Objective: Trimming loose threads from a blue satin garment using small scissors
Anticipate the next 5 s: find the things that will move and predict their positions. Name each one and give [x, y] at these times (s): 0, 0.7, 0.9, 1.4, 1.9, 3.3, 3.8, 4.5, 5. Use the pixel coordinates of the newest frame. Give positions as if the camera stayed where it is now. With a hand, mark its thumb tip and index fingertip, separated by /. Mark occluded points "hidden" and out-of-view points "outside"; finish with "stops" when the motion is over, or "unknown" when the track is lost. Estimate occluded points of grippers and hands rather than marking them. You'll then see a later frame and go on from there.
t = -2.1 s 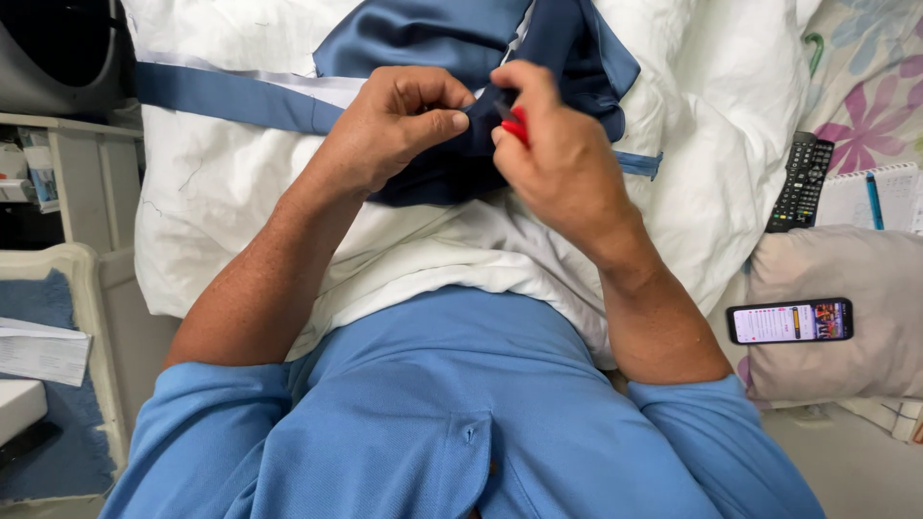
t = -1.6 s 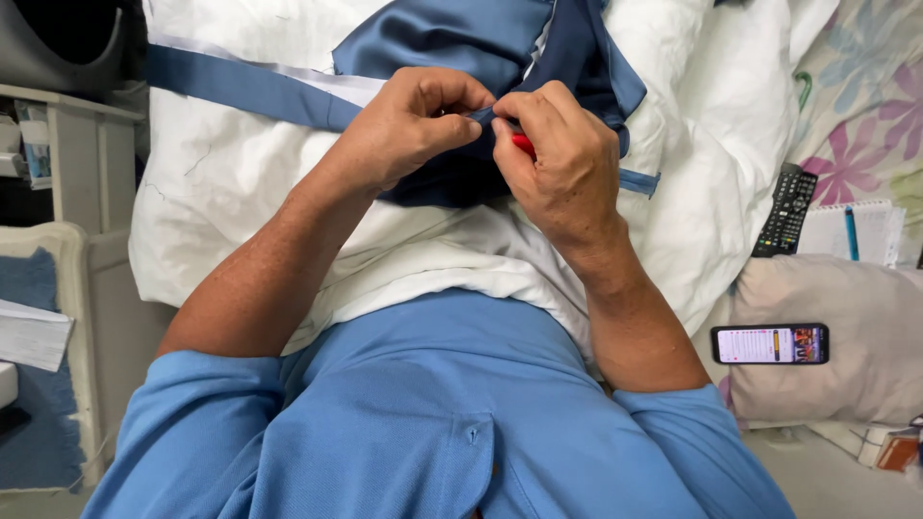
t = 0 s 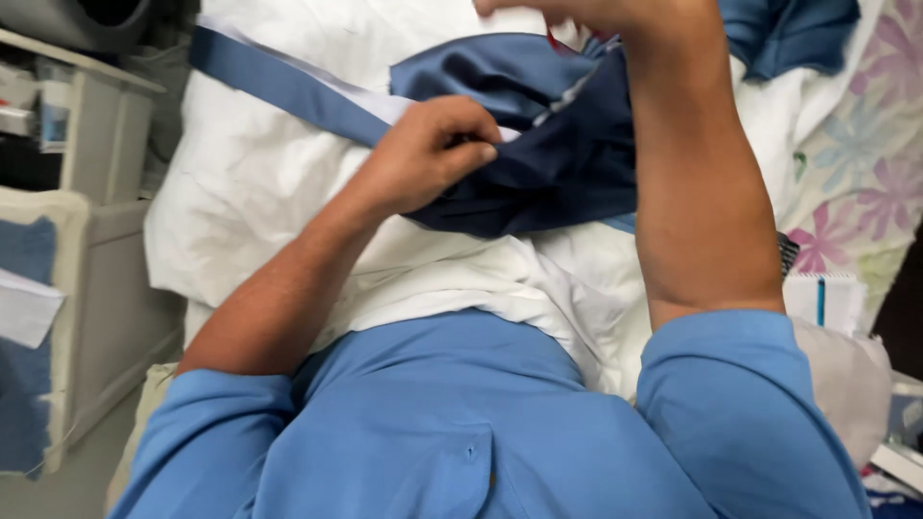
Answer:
small red-handled scissors: [557, 40] [643, 165] [646, 180] [632, 180] [601, 212] [568, 175] [568, 176] [569, 180] [584, 186]
blue satin garment: [541, 137] [561, 175] [554, 176] [553, 173] [544, 163] [547, 139] stops
left hand: [492, 154]/[498, 151] [524, 171]/[523, 164] [524, 170]/[521, 165] [522, 182]/[532, 178] [521, 173]/[532, 169] [528, 157]/[536, 152] [527, 158]/[538, 156] [529, 163]/[536, 156] [514, 172]/[532, 170]
right hand: [504, 45]/[508, 48] [614, 167]/[610, 174] [610, 172]/[607, 179] [598, 166]/[596, 168] [573, 205]/[578, 174] [547, 187]/[564, 179] [548, 187]/[563, 180] [549, 188]/[564, 178] [565, 188]/[573, 174]

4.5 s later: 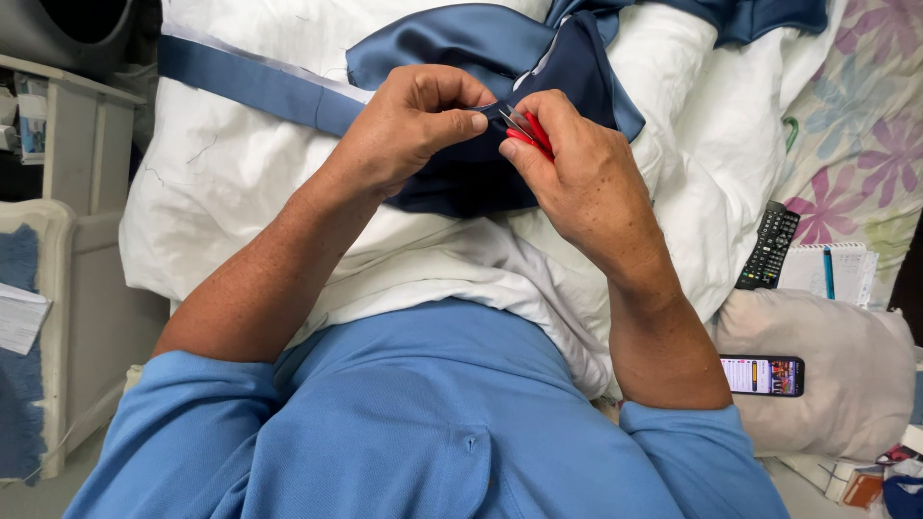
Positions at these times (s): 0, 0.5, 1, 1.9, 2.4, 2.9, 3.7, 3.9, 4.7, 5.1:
small red-handled scissors: [529, 134] [544, 137] [537, 145] [535, 151] [535, 147] [537, 151] [535, 151] [532, 152] [556, 150] [546, 154]
left hand: [489, 121]/[496, 115] [475, 133]/[493, 129] [472, 136]/[495, 132] [474, 140]/[498, 138] [475, 142]/[498, 139] [473, 141]/[498, 138] [475, 142]/[499, 136] [475, 140]/[496, 135] [472, 147]/[500, 139] [470, 149]/[505, 142]
right hand: [510, 144]/[525, 133] [525, 141]/[532, 126] [518, 156]/[526, 141] [517, 163]/[526, 145] [519, 155]/[529, 143] [517, 164]/[528, 148] [513, 162]/[528, 148] [512, 157]/[521, 149] [535, 153]/[541, 136] [528, 166]/[530, 148]

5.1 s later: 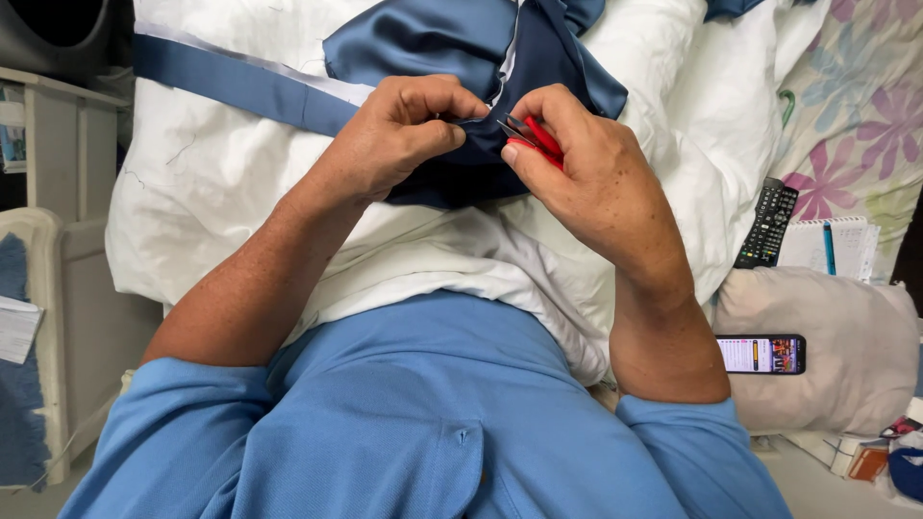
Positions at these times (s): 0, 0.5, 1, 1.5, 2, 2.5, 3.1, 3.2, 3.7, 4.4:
small red-handled scissors: [534, 140] [533, 144] [531, 143] [530, 143] [527, 147] [527, 162] [530, 171] [528, 170] [532, 174] [555, 39]
left hand: [458, 138]/[493, 129] [460, 139]/[501, 129] [462, 141]/[496, 131] [461, 141]/[497, 131] [459, 140]/[493, 131] [458, 143]/[496, 141] [452, 142]/[493, 138] [451, 143]/[492, 141] [440, 146]/[485, 145] [458, 150]/[466, 137]
right hand: [516, 153]/[518, 134] [518, 155]/[520, 136] [517, 156]/[519, 136] [517, 154]/[521, 136] [505, 152]/[510, 135] [509, 141]/[503, 127] [513, 136]/[508, 126] [512, 137]/[507, 126] [523, 134]/[516, 123] [539, 6]/[564, 1]

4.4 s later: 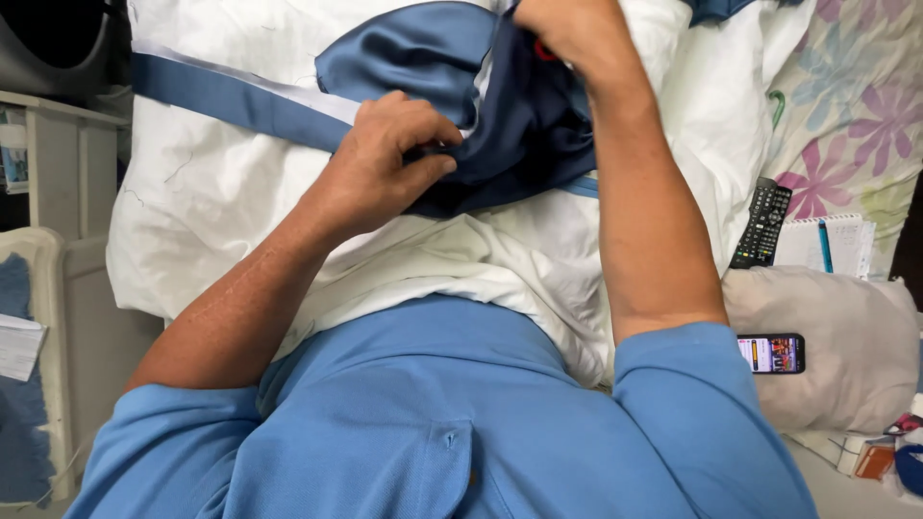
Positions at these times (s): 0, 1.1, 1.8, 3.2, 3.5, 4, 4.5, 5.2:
small red-handled scissors: [544, 49] [514, 84] [519, 95] [480, 140] [477, 142] [479, 133] [479, 146] [477, 146]
blue satin garment: [493, 112] [471, 124] [465, 130] [459, 120] stops
left hand: [448, 162]/[456, 150] [413, 124]/[432, 113] [424, 133]/[444, 126] [428, 135]/[449, 130] [434, 136]/[450, 130] stops
right hand: [527, 16]/[552, 12] [500, 96]/[488, 73] [489, 97]/[501, 74] [470, 152]/[475, 135] [468, 157]/[474, 119] [473, 145]/[475, 92] [476, 163]/[475, 122] [472, 159]/[470, 124]

